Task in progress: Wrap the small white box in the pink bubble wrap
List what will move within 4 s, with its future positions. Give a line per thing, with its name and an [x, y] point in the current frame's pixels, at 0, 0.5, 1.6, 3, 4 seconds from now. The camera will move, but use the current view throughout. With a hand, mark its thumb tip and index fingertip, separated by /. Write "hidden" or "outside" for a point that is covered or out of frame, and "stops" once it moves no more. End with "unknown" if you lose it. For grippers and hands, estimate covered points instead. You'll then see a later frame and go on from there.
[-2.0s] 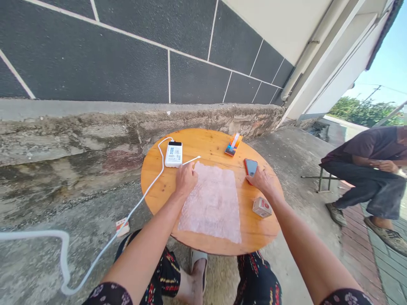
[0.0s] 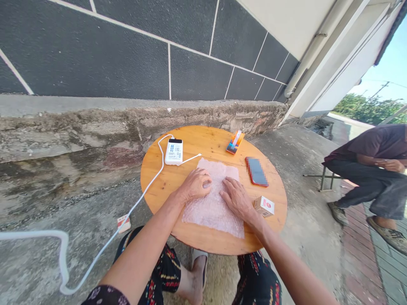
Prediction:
small white box with red logo: [265, 207] [265, 207] [246, 194] [216, 189] [215, 189]
left hand: [209, 187]/[212, 185] [209, 187]/[211, 185] [203, 181]/[209, 181] stops
right hand: [222, 191]/[222, 181] [224, 198]/[224, 187] [248, 201]/[249, 186] [220, 195]/[216, 182] [220, 195]/[215, 182]

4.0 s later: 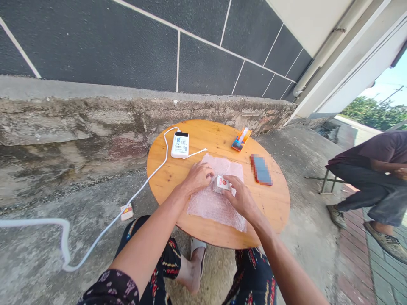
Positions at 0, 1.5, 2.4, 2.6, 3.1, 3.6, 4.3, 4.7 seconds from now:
pink bubble wrap sheet: [218, 192] [218, 192] [218, 192] [218, 192] [219, 198] [219, 206] [223, 209] [224, 206]
small white box with red logo: [221, 185] [225, 189] [225, 189] [225, 189] [225, 189] [227, 202] [229, 204] [230, 205]
left hand: [208, 177]/[214, 178] [207, 176]/[214, 179] [210, 171]/[216, 170] [225, 204]/[231, 199] [212, 231]/[220, 229] [210, 233]/[216, 236] [214, 231]/[217, 237] [217, 232]/[220, 237]
right hand: [225, 190]/[221, 177] [226, 227]/[221, 221] [228, 222]/[222, 221] [230, 221]/[224, 222] [233, 239]/[226, 241] [231, 212]/[232, 192] stops

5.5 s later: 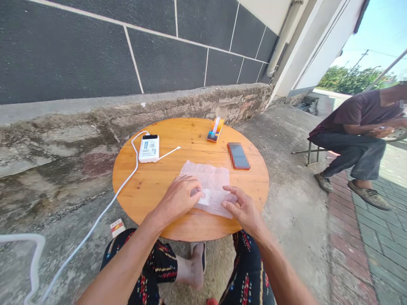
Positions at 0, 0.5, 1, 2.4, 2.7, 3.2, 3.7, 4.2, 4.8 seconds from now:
small white box with red logo: [203, 198] [203, 200] [200, 202] [196, 204] [198, 204] [204, 204] [203, 205] [199, 204] [198, 205]
left hand: [201, 193]/[201, 194] [198, 194]/[200, 200] [199, 195]/[200, 199] [167, 203]/[167, 200] [177, 196]/[176, 199] [178, 201]/[173, 208] [183, 199]/[177, 190] [181, 200]/[182, 203] [193, 196]/[192, 198]
right hand: [223, 202]/[223, 189] [224, 200]/[223, 189] [233, 200]/[234, 187] [205, 212]/[197, 203] [205, 212]/[197, 204] [206, 211]/[198, 205] [205, 210]/[198, 204] [205, 209]/[197, 202] [204, 209]/[197, 206]

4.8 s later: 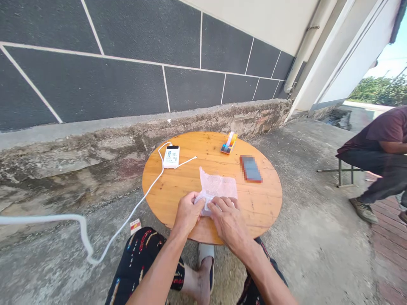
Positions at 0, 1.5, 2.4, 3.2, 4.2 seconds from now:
left hand: [205, 199]/[204, 202] [209, 203]/[211, 206] stops
right hand: [214, 213]/[208, 209] [221, 211]/[211, 212] [238, 210]/[238, 209] [231, 208]/[232, 214] [227, 207]/[236, 214]

